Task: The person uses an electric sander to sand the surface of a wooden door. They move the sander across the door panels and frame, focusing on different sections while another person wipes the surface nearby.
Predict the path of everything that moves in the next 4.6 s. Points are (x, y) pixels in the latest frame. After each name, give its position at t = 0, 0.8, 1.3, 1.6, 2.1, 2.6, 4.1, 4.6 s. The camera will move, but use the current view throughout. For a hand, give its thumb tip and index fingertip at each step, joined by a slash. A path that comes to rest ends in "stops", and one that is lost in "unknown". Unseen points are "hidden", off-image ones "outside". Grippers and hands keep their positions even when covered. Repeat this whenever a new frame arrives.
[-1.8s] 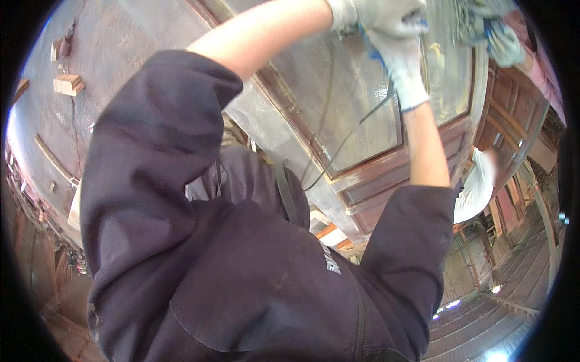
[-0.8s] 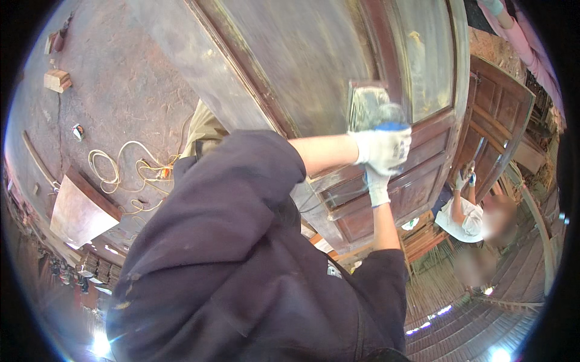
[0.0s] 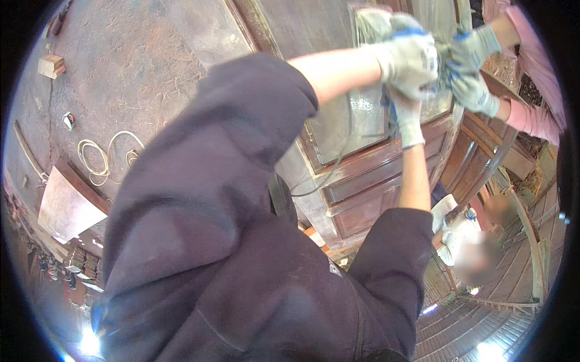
corded electric sander: (391, 34) (355, 54) (325, 21) (361, 99) (329, 73) hidden hidden (348, 128)
left hand: (427, 93)/(419, 76) (389, 113)/(386, 100) (395, 6)/outside (382, 155)/(382, 146) (357, 132)/(361, 120) outside outside (367, 181)/(364, 174)
right hand: (382, 80)/(400, 66) (352, 113)/(377, 90) (341, 11)/(353, 5) (350, 143)/(366, 127) (325, 128)/(344, 103) outside outside (330, 165)/(350, 151)

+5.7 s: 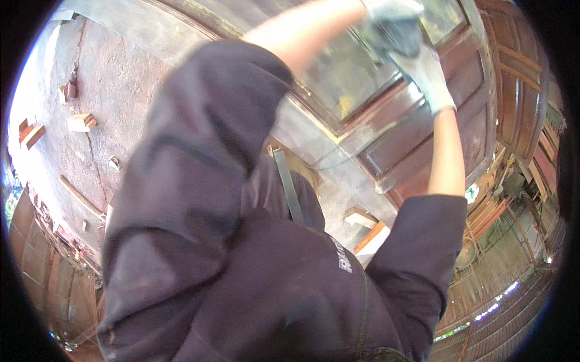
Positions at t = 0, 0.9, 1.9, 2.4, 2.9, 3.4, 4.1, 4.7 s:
corded electric sander: (394, 38) hidden outside outside (385, 89) outside (349, 46) outside
right hand: (387, 52)/(400, 43) outside (363, 18)/(376, 10) outside (381, 110)/(392, 104) outside (347, 69)/(361, 57) outside

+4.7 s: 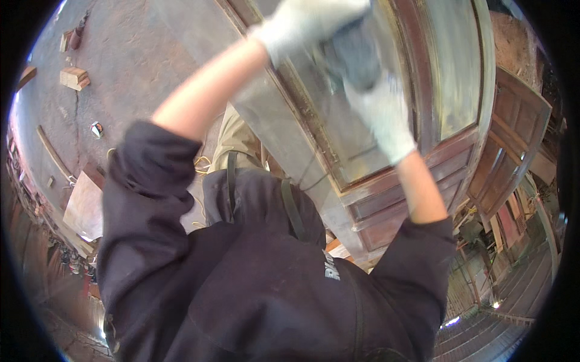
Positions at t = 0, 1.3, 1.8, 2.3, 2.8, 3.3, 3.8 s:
corded electric sander: (350, 54) (346, 84) (369, 56) (384, 166) (392, 26) (321, 92) (336, 34)
left hand: outside/(354, 8) (372, 38)/(360, 37) (395, 4)/(379, 7) (412, 157)/(403, 151) outside (326, 53)/(320, 56) outside
right hand: (347, 79)/(368, 63) (337, 108)/(353, 101) (358, 79)/(375, 68) (372, 179)/(378, 177) (389, 44)/(403, 39) (328, 131)/(336, 116) (341, 66)/(351, 61)

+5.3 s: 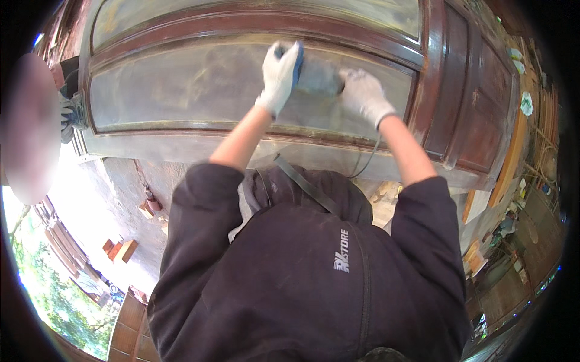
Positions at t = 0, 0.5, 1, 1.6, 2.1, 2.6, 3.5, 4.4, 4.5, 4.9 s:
corded electric sander: (315, 74) (314, 50) (334, 105) (315, 120) (380, 87) (345, 100) (247, 86) (193, 72) (194, 54) (243, 119)
left hand: (297, 44)/(296, 52) (294, 20)/(292, 30) (316, 77)/(311, 78) (289, 107)/(288, 109) (369, 57)/(360, 64) (323, 74)/(320, 76) (222, 72)/(226, 73) (163, 60)/(169, 61) (160, 40)/(166, 41) (215, 99)/(217, 102)
right hand: (339, 91)/(340, 78) (336, 71)/(336, 63) (356, 118)/(357, 108) (344, 130)/(343, 123) (391, 102)/(394, 89) (369, 106)/(371, 99) (281, 85)/(284, 80) (216, 69)/(219, 57) (207, 52)/(212, 42) (267, 117)/(273, 109)

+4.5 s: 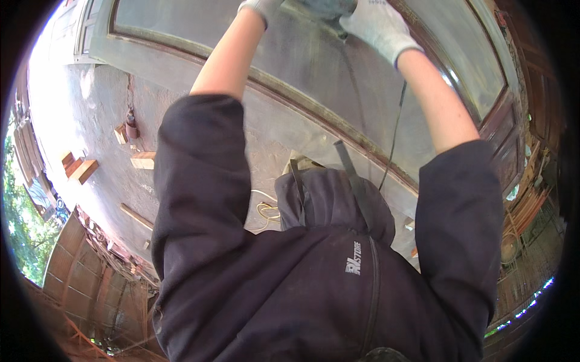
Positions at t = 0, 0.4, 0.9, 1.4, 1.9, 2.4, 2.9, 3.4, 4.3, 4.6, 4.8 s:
corded electric sander: (324, 7) (338, 109) (350, 37) (399, 151) (419, 222) (371, 183) (347, 164) (426, 215) (483, 153) (446, 199) (433, 212)
left hand: outside (324, 72)/(321, 75) outside/(331, 3) (402, 129)/(393, 122) (431, 221)/(424, 213) (372, 161)/(369, 155) (339, 135)/(337, 132) (431, 209)/(428, 203) (501, 145)/(500, 140) (459, 205)/(453, 197) (442, 229)/(446, 212)
right hand: (348, 20)/(352, 12) (360, 121)/(365, 114) (371, 62)/(376, 57) (402, 170)/(407, 159) (417, 227)/(423, 217) (381, 197)/(384, 192) (353, 188)/(359, 177) (410, 221)/(431, 209) (494, 147)/(501, 152) (435, 206)/(453, 205) (421, 218)/(439, 217)

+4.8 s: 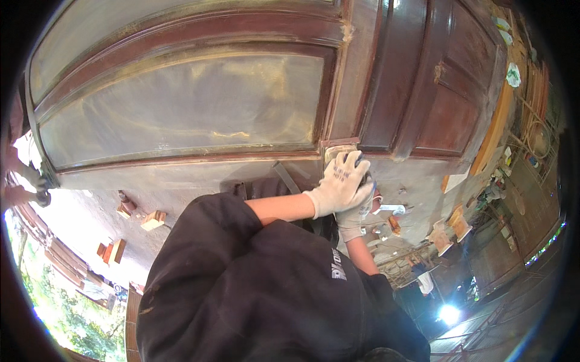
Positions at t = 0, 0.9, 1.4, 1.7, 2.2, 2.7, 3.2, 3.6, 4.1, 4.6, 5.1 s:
corded electric sander: (349, 170) (375, 12) (346, 149) (361, 103) (375, 40) (346, 152) (386, 64) (355, 158) (375, 56) (350, 167) (368, 60)
left hand: (371, 190)/(368, 162) outside (368, 201)/(369, 149) (389, 162)/(388, 100) (429, 37)/outside (364, 176)/(366, 157) (413, 53)/(408, 26) (371, 175)/(373, 152) (415, 46)/(409, 16) (374, 163)/(366, 151) (401, 44)/(388, 13)
right hand: (339, 184)/(369, 171) outside (340, 159)/(358, 145) (348, 121)/(368, 104) (380, 20)/(405, 4) (337, 171)/(359, 154) (372, 67)/(400, 56) (334, 173)/(364, 159) (364, 61)/(392, 52) (335, 183)/(363, 171) (349, 69)/(381, 57)

